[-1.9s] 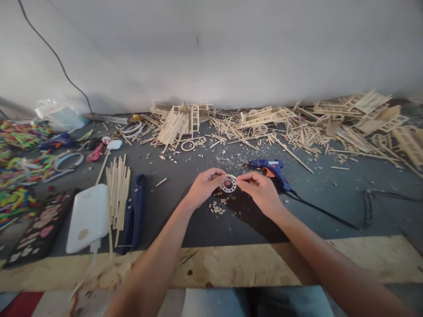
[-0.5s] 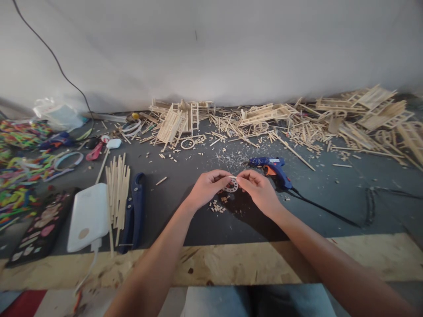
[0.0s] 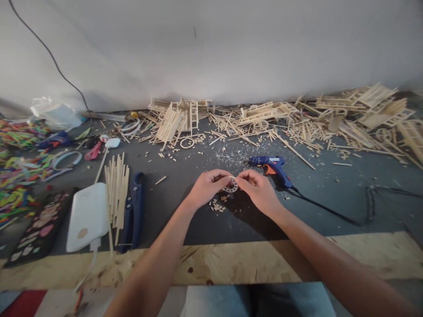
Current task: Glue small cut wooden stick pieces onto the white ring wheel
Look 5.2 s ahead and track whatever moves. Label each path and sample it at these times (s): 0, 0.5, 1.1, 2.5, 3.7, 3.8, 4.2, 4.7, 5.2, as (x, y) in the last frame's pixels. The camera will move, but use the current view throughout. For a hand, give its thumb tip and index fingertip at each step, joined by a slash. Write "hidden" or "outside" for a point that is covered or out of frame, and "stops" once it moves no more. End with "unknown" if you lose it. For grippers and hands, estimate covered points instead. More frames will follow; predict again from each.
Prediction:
white ring wheel: (230, 184) (229, 182) (230, 179) (230, 177) (232, 177) (233, 176) stops
left hand: (232, 178)/(233, 179) (230, 176)/(232, 176) (230, 176)/(233, 174) (227, 171)/(229, 170) (211, 162)/(208, 164) (210, 161)/(206, 163) (208, 159)/(209, 161) (197, 158)/(197, 161) (205, 160)/(207, 159)

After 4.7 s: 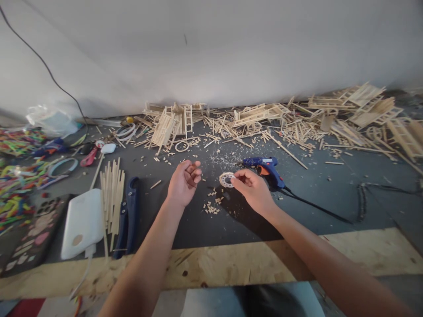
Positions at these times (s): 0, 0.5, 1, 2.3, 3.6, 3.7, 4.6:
white ring wheel: (227, 180) (227, 177) (229, 174) (224, 176) (209, 164) (209, 166) (214, 170)
blue hot glue gun with orange trigger: (266, 167) (266, 167) (266, 167) (266, 167) (262, 157) (264, 158) (256, 169)
left hand: (190, 162)/(191, 165) (199, 163)/(201, 163) (201, 167)/(201, 169) (218, 178)/(218, 170) (210, 168)/(207, 166) (210, 168)/(208, 165) (211, 170)/(213, 171)
right hand: (232, 180)/(233, 180) (232, 177)/(233, 179) (234, 175)/(235, 177) (229, 181)/(231, 179) (261, 165)/(271, 161) (256, 169)/(261, 168) (242, 177)/(247, 180)

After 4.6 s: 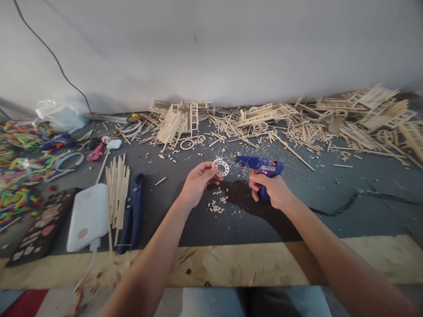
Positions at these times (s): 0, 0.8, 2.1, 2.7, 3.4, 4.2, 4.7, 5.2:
white ring wheel: (220, 168) (222, 168) (213, 162) (216, 163) (227, 177) (231, 182) (231, 182) (230, 178)
left hand: (217, 168)/(218, 169) (218, 168)/(219, 169) (211, 163)/(210, 163) (213, 165)/(212, 164) (225, 174)/(225, 172) (229, 177)/(230, 178) (229, 177)/(230, 178) (229, 176)/(228, 173)
right hand: (249, 176)/(253, 179) (248, 179)/(252, 180) (270, 163)/(271, 165) (228, 199)/(222, 196) (240, 174)/(242, 178) (240, 173)/(241, 177) (239, 174)/(239, 178) (234, 179)/(236, 178)

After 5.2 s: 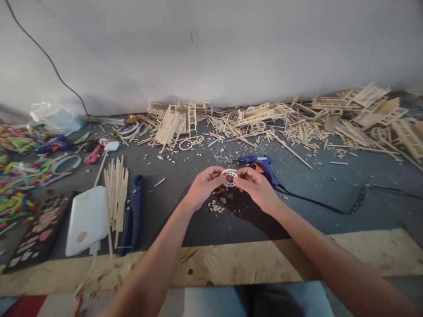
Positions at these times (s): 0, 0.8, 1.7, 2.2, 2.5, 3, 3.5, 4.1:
white ring wheel: (229, 178) (230, 184) (229, 182) (230, 182) (230, 182) (225, 176) (221, 172) (220, 171)
left hand: (228, 176)/(227, 173) (230, 179)/(232, 177) (229, 177)/(229, 175) (227, 176)/(230, 175) (228, 176)/(230, 175) (225, 173)/(227, 172) (220, 169)/(221, 170) (218, 168)/(218, 169)
right hand: (233, 179)/(236, 178) (235, 178)/(235, 184) (233, 181)/(234, 182) (233, 181)/(234, 183) (233, 181)/(234, 183) (246, 170)/(246, 168) (262, 171)/(267, 169) (264, 165)/(267, 165)

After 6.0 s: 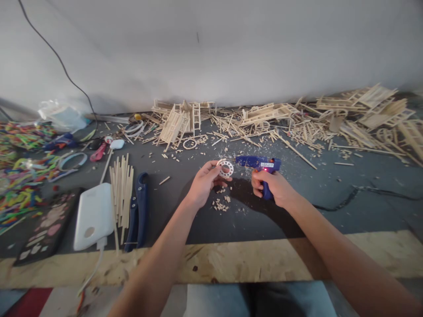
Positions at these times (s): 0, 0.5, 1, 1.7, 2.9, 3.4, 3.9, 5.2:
white ring wheel: (225, 168) (226, 169) (223, 167) (234, 172) (228, 167) (228, 168) (228, 168) (238, 177)
left hand: (222, 166)/(223, 167) (222, 166)/(224, 168) (221, 165)/(222, 164) (231, 172)/(232, 169) (225, 168)/(225, 165) (226, 169)/(225, 166) (227, 169)/(226, 167) (233, 179)/(235, 177)
right hand: (252, 175)/(259, 182) (252, 175)/(259, 182) (270, 164)/(263, 168) (245, 178)/(243, 172) (226, 201)/(221, 197) (224, 205)/(219, 205) (225, 201)/(226, 201) (244, 172)/(243, 178)

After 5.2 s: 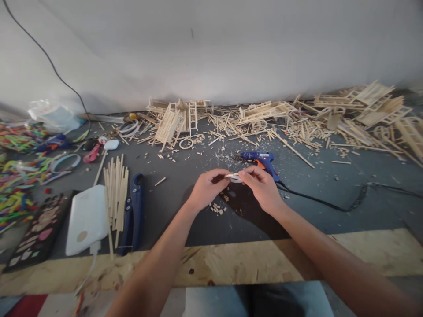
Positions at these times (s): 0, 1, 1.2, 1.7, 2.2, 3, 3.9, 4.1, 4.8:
right hand: (240, 173)/(240, 178) (234, 179)/(236, 180) stops

